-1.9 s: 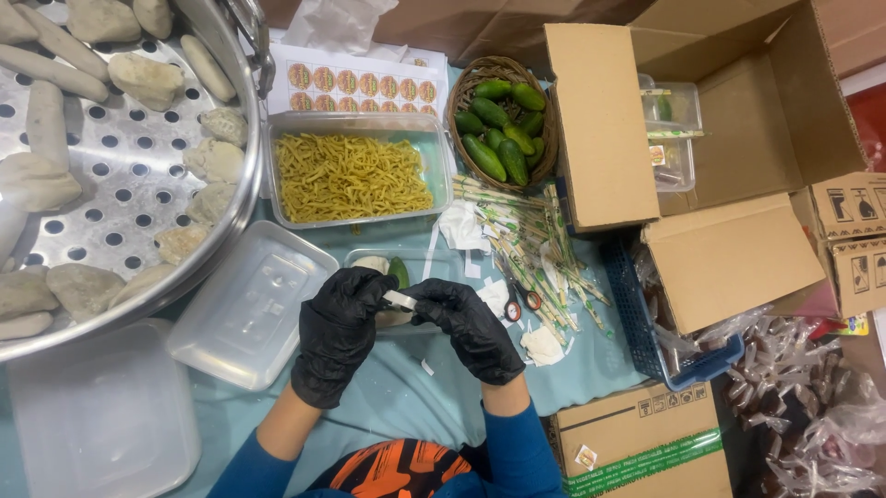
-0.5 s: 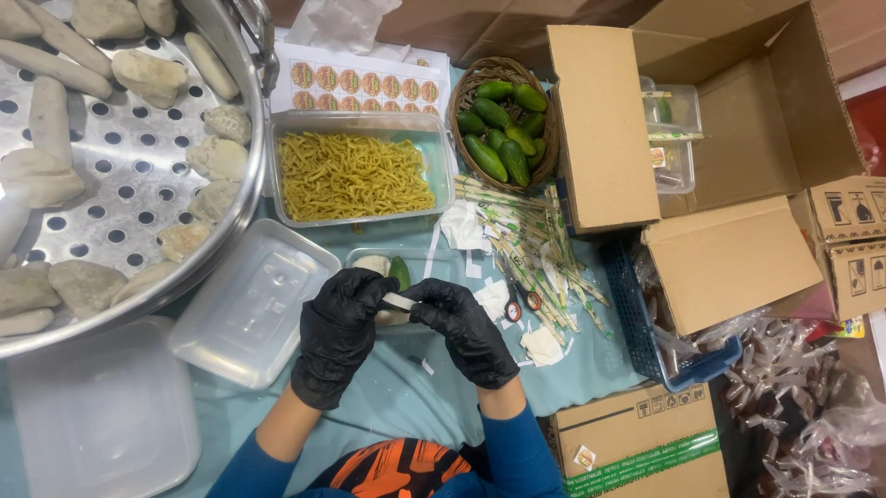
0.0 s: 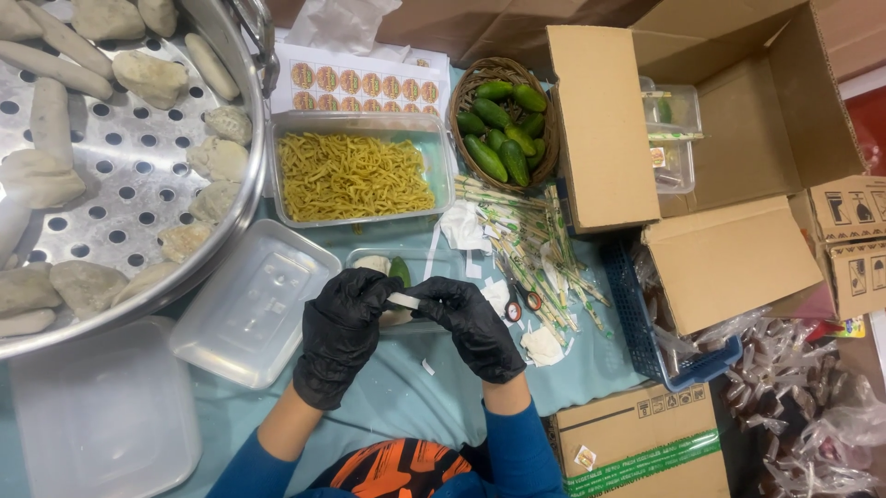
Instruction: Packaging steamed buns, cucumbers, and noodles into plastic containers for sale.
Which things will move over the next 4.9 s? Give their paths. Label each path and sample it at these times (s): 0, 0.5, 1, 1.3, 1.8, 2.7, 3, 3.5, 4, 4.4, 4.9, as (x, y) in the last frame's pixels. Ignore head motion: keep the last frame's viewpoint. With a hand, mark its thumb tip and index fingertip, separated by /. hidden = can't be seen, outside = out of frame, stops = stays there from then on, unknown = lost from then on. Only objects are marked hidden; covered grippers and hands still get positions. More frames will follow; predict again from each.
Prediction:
roll of clear tape: (401, 302) (401, 302) (405, 303) (405, 305) (406, 305) (405, 306) (403, 307) (404, 308) (402, 291) (391, 296) (718, 359)
left hand: (414, 303)/(395, 276) (414, 304)/(397, 277) (415, 307)/(400, 277) (413, 308)/(400, 279) (412, 309)/(402, 279) (400, 317)/(401, 286) (407, 327)/(399, 283) (406, 315)/(395, 276) (411, 329)/(399, 291) (412, 331)/(389, 312) (391, 356)/(374, 321)
right hand: (417, 299)/(410, 291) (416, 300)/(410, 293) (421, 301)/(414, 293) (421, 302)/(413, 294) (422, 302)/(415, 293) (417, 302)/(410, 298) (419, 304)/(411, 295) (416, 306)/(410, 300) (432, 287)/(445, 252) (423, 318)/(424, 298) (625, 367)/(641, 364)

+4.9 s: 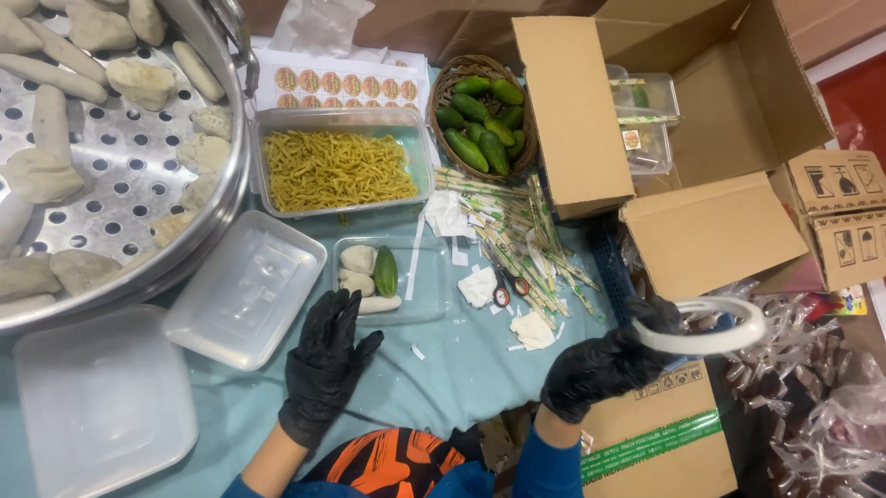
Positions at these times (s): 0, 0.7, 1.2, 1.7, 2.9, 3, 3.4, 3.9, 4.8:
roll of clear tape: (699, 325) (537, 242) stops
pinch of yellow noodles: hidden hidden hidden hidden (371, 152) (376, 147) (417, 117) (442, 229) (402, 252)
left hand: (377, 331)/(357, 296) (372, 331)/(346, 293) (370, 329)/(342, 291) (361, 322)/(341, 292) (355, 318)/(342, 303) (354, 318)/(341, 301) (354, 316)/(342, 301) (352, 318)/(341, 303) (350, 321)/(333, 297)
right hand: (608, 338)/(621, 331) (431, 319)/(432, 294) (443, 298)/(444, 280) (442, 240)/(444, 228) (370, 158)/(360, 139) (375, 147)/(366, 132) (428, 121)/(425, 107) (451, 222)/(446, 213) (404, 266)/(404, 246)

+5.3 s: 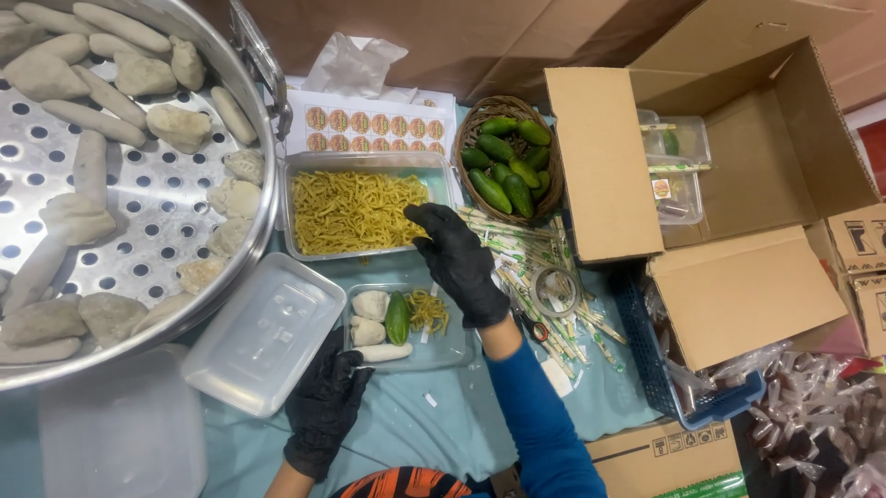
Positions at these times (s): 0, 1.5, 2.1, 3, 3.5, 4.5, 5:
pinch of yellow noodles: hidden (462, 275) (421, 309) (427, 303) (427, 303) hidden hidden
right hand: (418, 240)/(410, 214) (478, 274)/(475, 259) (439, 314)/(426, 295) (460, 336)/(435, 319) (453, 334)/(423, 312) (435, 263)/(422, 249) (397, 221)/(389, 178)

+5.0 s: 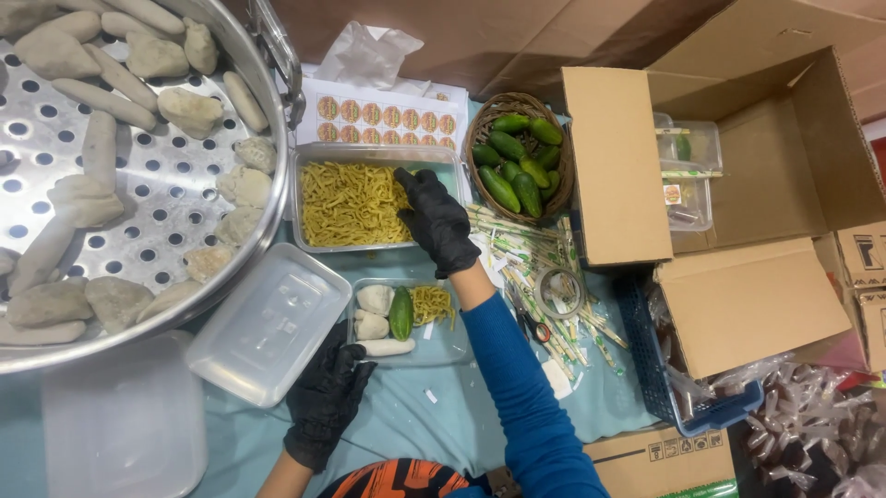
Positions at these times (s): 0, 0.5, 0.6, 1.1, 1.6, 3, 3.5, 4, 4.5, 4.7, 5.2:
clump of yellow noodles: hidden (386, 197) (384, 197) (406, 195) (459, 238) (465, 315) (445, 306) (432, 305) (434, 304) (426, 305) (425, 301)
right hand: (404, 213)/(398, 170) (394, 205)/(373, 167) (392, 204)/(374, 172) (418, 189)/(409, 179) (481, 257)/(483, 230) (495, 332)/(495, 314) (481, 322)/(480, 302) (464, 312)/(462, 302) (457, 307)/(449, 293) (435, 314)/(438, 282) (439, 314)/(425, 297)

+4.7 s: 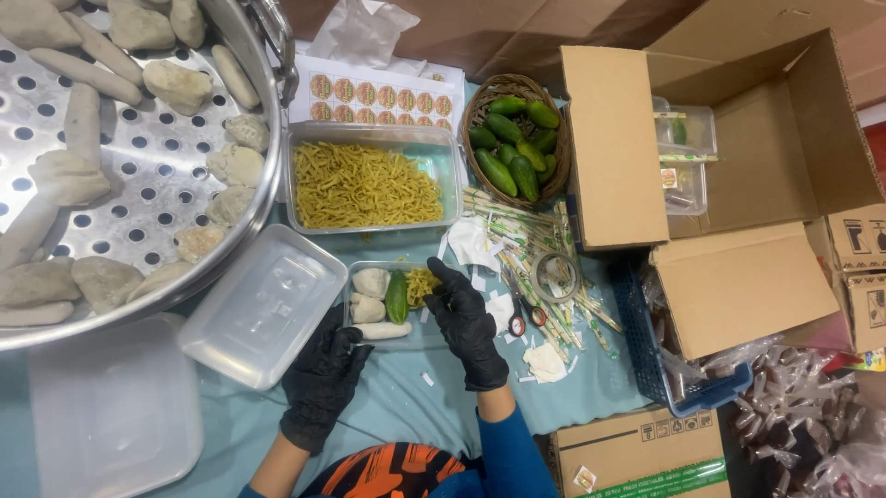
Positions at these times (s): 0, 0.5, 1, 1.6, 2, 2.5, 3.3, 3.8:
right hand: (432, 296)/(435, 264) (436, 296)/(422, 279) (449, 298)/(441, 275) (442, 304)/(422, 277) (443, 301)/(437, 286) (435, 292)/(430, 280) (438, 286)/(446, 273) (443, 291)/(448, 273)

